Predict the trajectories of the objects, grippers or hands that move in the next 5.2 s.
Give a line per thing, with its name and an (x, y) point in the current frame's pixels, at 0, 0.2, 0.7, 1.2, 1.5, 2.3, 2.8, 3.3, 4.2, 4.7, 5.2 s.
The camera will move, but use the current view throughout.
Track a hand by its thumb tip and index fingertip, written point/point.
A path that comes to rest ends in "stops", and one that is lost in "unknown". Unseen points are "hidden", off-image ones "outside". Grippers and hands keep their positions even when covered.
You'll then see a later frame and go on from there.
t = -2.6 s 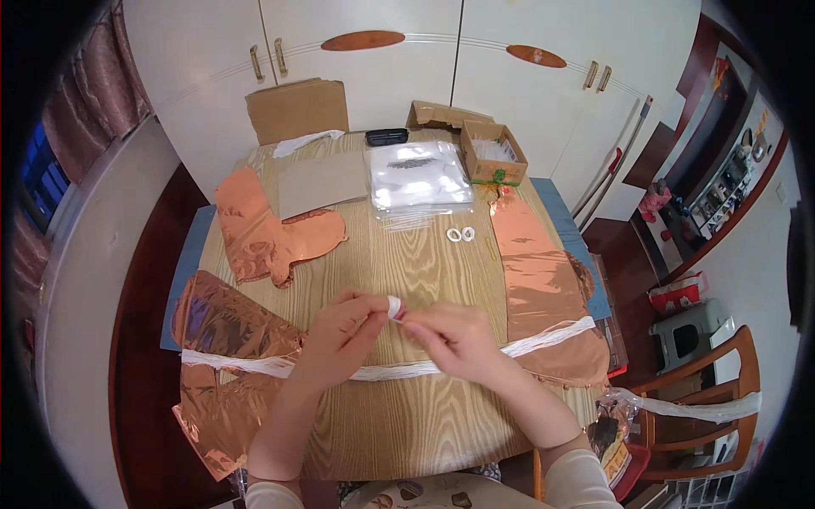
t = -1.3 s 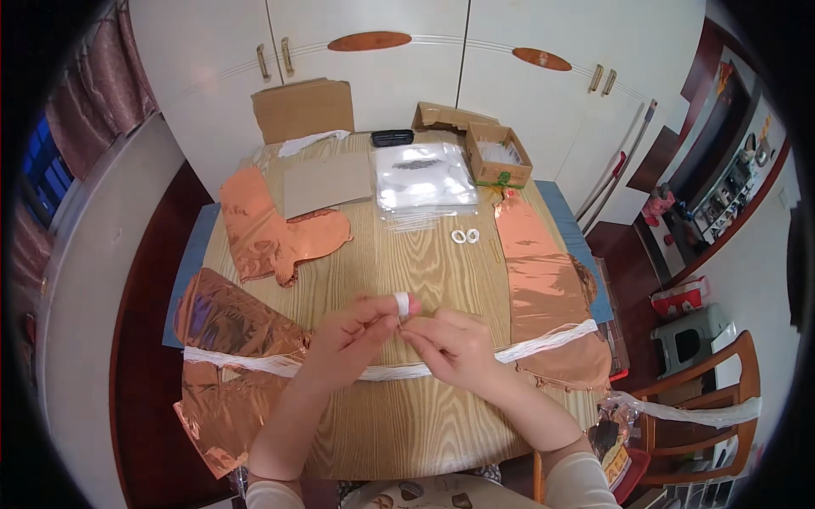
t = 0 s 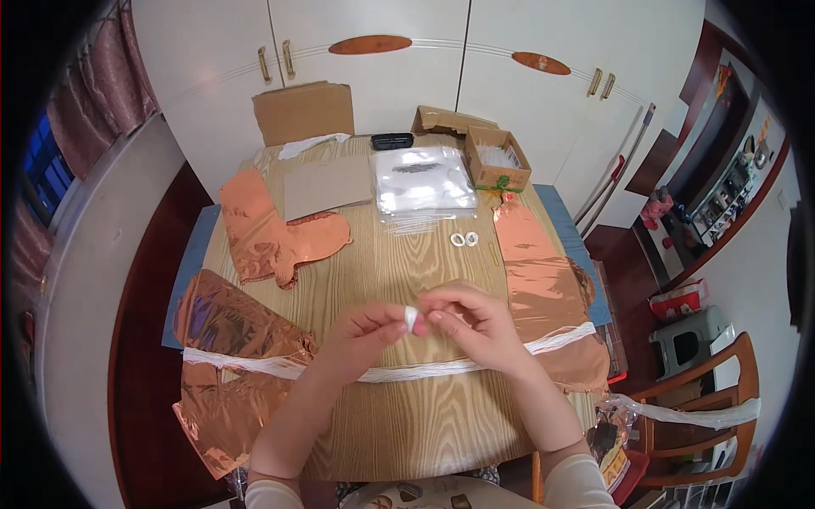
white ribbon coil: (410, 318) (414, 334) (416, 311) (486, 239) (474, 238) (476, 256) (468, 242) (465, 243) (458, 246) (462, 239) (462, 239)
white ribbon coil: (457, 239) (457, 239) (457, 239) (457, 239) (457, 239) (457, 239) (457, 239) (433, 241) (439, 246) stops
white ribbon coil: (471, 239) (471, 239) (471, 239) (471, 239) (471, 239) (471, 239) (471, 239) (440, 238) (448, 246) (453, 241) (453, 241)
left hand: (402, 327)/(417, 318) (408, 338)/(413, 334) (406, 318)/(406, 299) (389, 309)/(401, 296) (383, 309)/(395, 297) (380, 306)/(389, 293) (378, 305)/(387, 294) (376, 302)/(385, 292) (371, 299)/(378, 293) (398, 353)/(396, 348) (401, 363)/(398, 358)
right hand: (430, 319)/(421, 305) (425, 330)/(412, 320) (428, 306)/(424, 302) (490, 233)/(490, 230) (477, 233)/(477, 231) (481, 234)/(479, 230) (470, 238)/(473, 235) (446, 239)/(451, 232) (459, 251)/(454, 240) (430, 361)/(433, 355) (426, 361)/(430, 358)

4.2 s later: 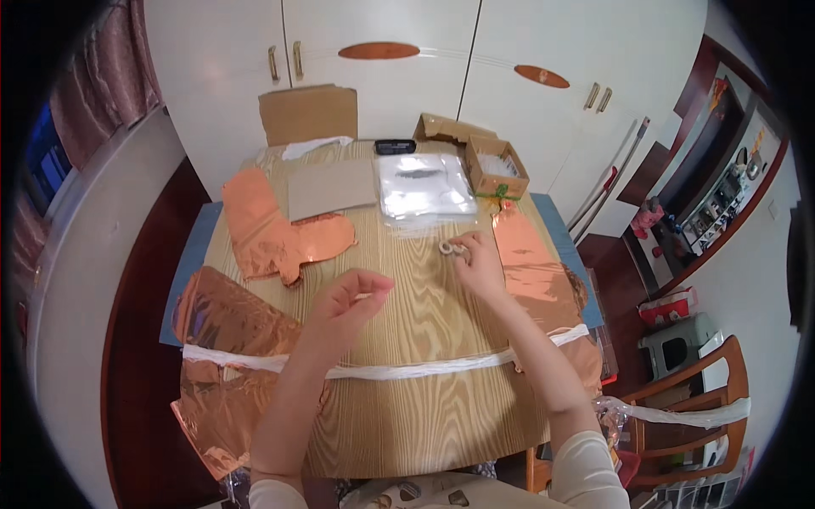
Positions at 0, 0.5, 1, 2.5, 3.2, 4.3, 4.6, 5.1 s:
white ribbon coil: hidden hidden (416, 361) (416, 316) (401, 302) (414, 309) stops
left hand: (385, 296)/(390, 291) (403, 351)/(401, 346) (405, 361)/(402, 356) (399, 310)/(407, 311) (390, 306)/(402, 315) (406, 323)/(422, 320) (406, 317)/(418, 319) (409, 317)/(424, 319)
right hand: (460, 254)/(456, 244) (432, 360)/(435, 354) (428, 359)/(433, 356) (423, 326)/(420, 329) (428, 323)/(422, 322) (430, 327)/(422, 328) (426, 334)/(420, 333) (423, 329)/(419, 327)

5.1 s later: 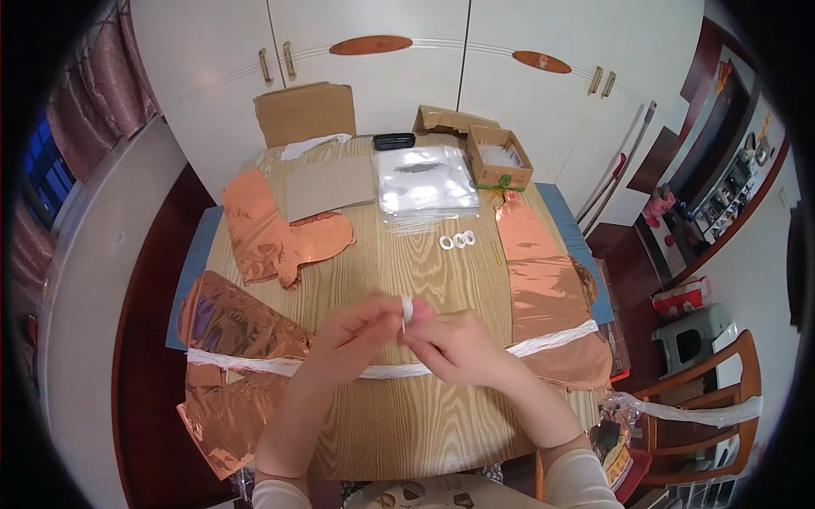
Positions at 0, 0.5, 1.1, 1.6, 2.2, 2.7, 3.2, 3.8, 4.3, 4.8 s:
white ribbon coil: (407, 308) (409, 297) (421, 325) (415, 311) (406, 293) (418, 312) (409, 323) (408, 333) (412, 330) (408, 324)
left hand: (399, 321)/(415, 323) (399, 311)/(416, 302) (405, 332)/(424, 323) (407, 327)/(421, 313) (398, 315)/(413, 291) (417, 331)/(424, 321) (409, 333)/(418, 328) (413, 345)/(412, 342) (411, 336)/(411, 340) (406, 328)/(399, 318)
right hand: (416, 332)/(412, 331) (426, 328)/(425, 324) (433, 313)/(430, 308) (431, 314)/(434, 313) (418, 312)/(421, 305) (420, 317)/(434, 306) (434, 321)/(422, 316) (422, 336)/(421, 328) (423, 336)/(424, 329) (423, 334)/(416, 321)

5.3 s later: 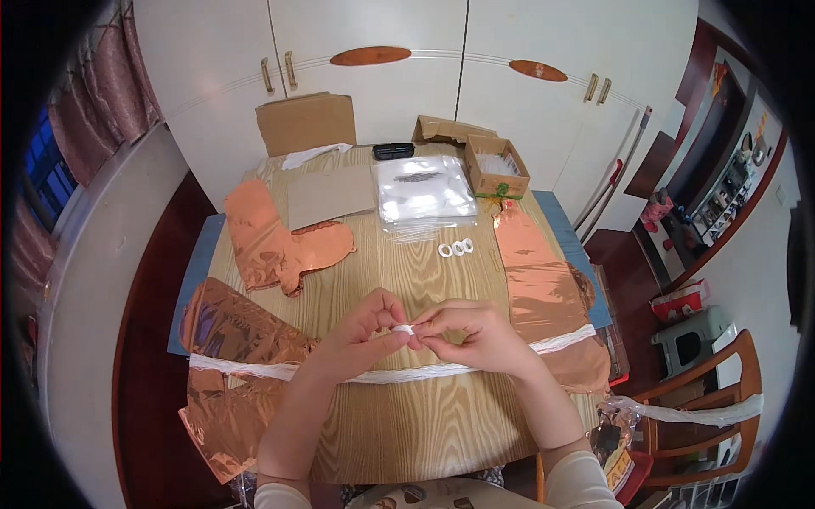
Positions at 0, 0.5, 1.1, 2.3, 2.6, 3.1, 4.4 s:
white ribbon coil: (404, 328) (409, 323) (500, 222) (477, 246) stops
left hand: (406, 333)/(400, 323) (409, 329)/(400, 305) (381, 297)/(385, 287) (413, 326)/(417, 322) (414, 376)/(420, 362) (410, 393)/(421, 379) (431, 411)/(436, 405)
right hand: (427, 343)/(419, 336) (424, 327)/(426, 326) (502, 237)/(503, 233) (452, 349)/(451, 345) (452, 361)/(453, 358) (452, 363)/(455, 359) (431, 421)/(424, 410)

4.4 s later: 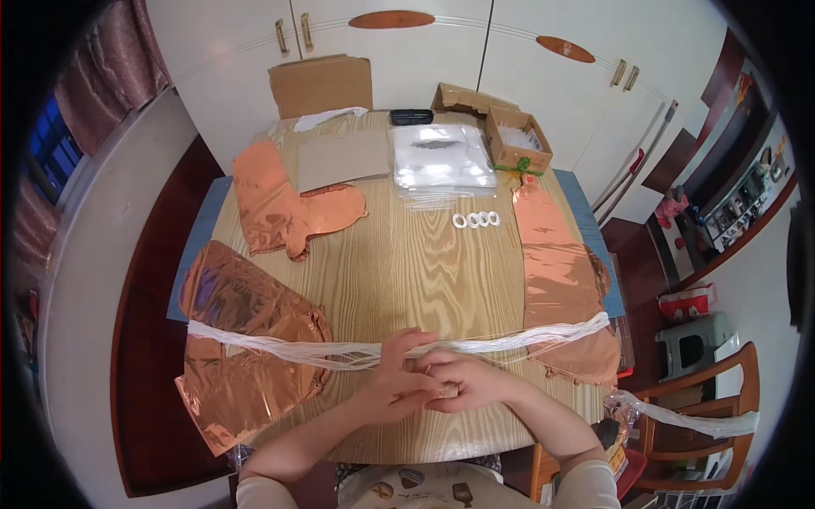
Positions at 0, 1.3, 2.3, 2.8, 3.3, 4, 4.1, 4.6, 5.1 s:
white ribbon coil: (439, 388) (414, 384) (418, 377) (415, 353) (404, 354) (408, 380) (409, 361) (404, 362) (413, 373)
left hand: (436, 391)/(441, 384) (383, 383)/(394, 371) (394, 384)/(406, 377) (389, 373)/(402, 369) (393, 375)/(405, 369) (399, 387)/(409, 386) (398, 376)/(408, 372) (397, 382)/(409, 376) (402, 383)/(416, 377)
right hand: (434, 401)/(428, 389) (436, 392)/(430, 389) (418, 383)/(417, 373) (415, 393)/(413, 389) (419, 389)/(416, 388) (420, 380)/(415, 378) (420, 390)/(413, 389) (423, 386)/(415, 386) (427, 370)/(422, 365)

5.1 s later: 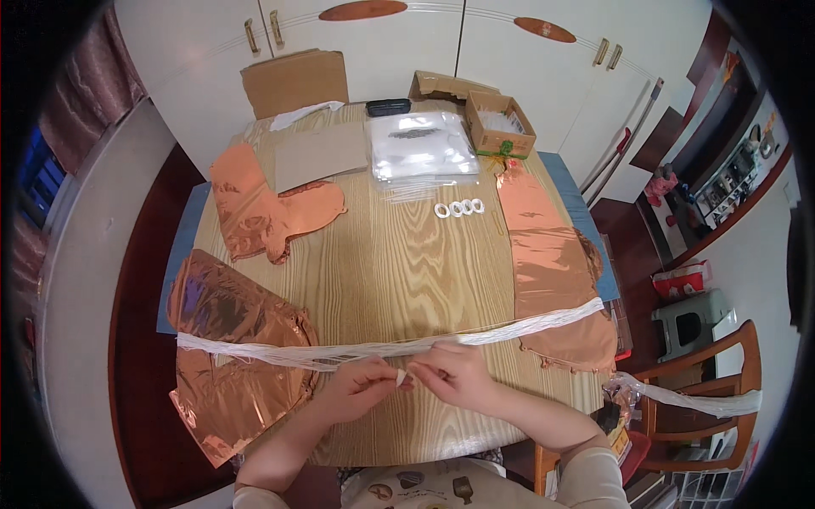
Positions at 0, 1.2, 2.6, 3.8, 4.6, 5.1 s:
white ribbon coil: (400, 377) (392, 368) (453, 216) stops
white ribbon strand: hidden hidden hidden (397, 352) (379, 352) (389, 365)
left hand: (392, 383)/(407, 377) (389, 374)/(400, 372) (364, 350)/(367, 344) (384, 359)/(385, 347) (331, 354)/(337, 332) (367, 365)/(374, 366)
right hand: (417, 369)/(412, 365) (415, 372)/(405, 363) (458, 214)/(462, 214) (412, 356)/(415, 349) (403, 372)/(407, 380) (398, 386)/(396, 379)

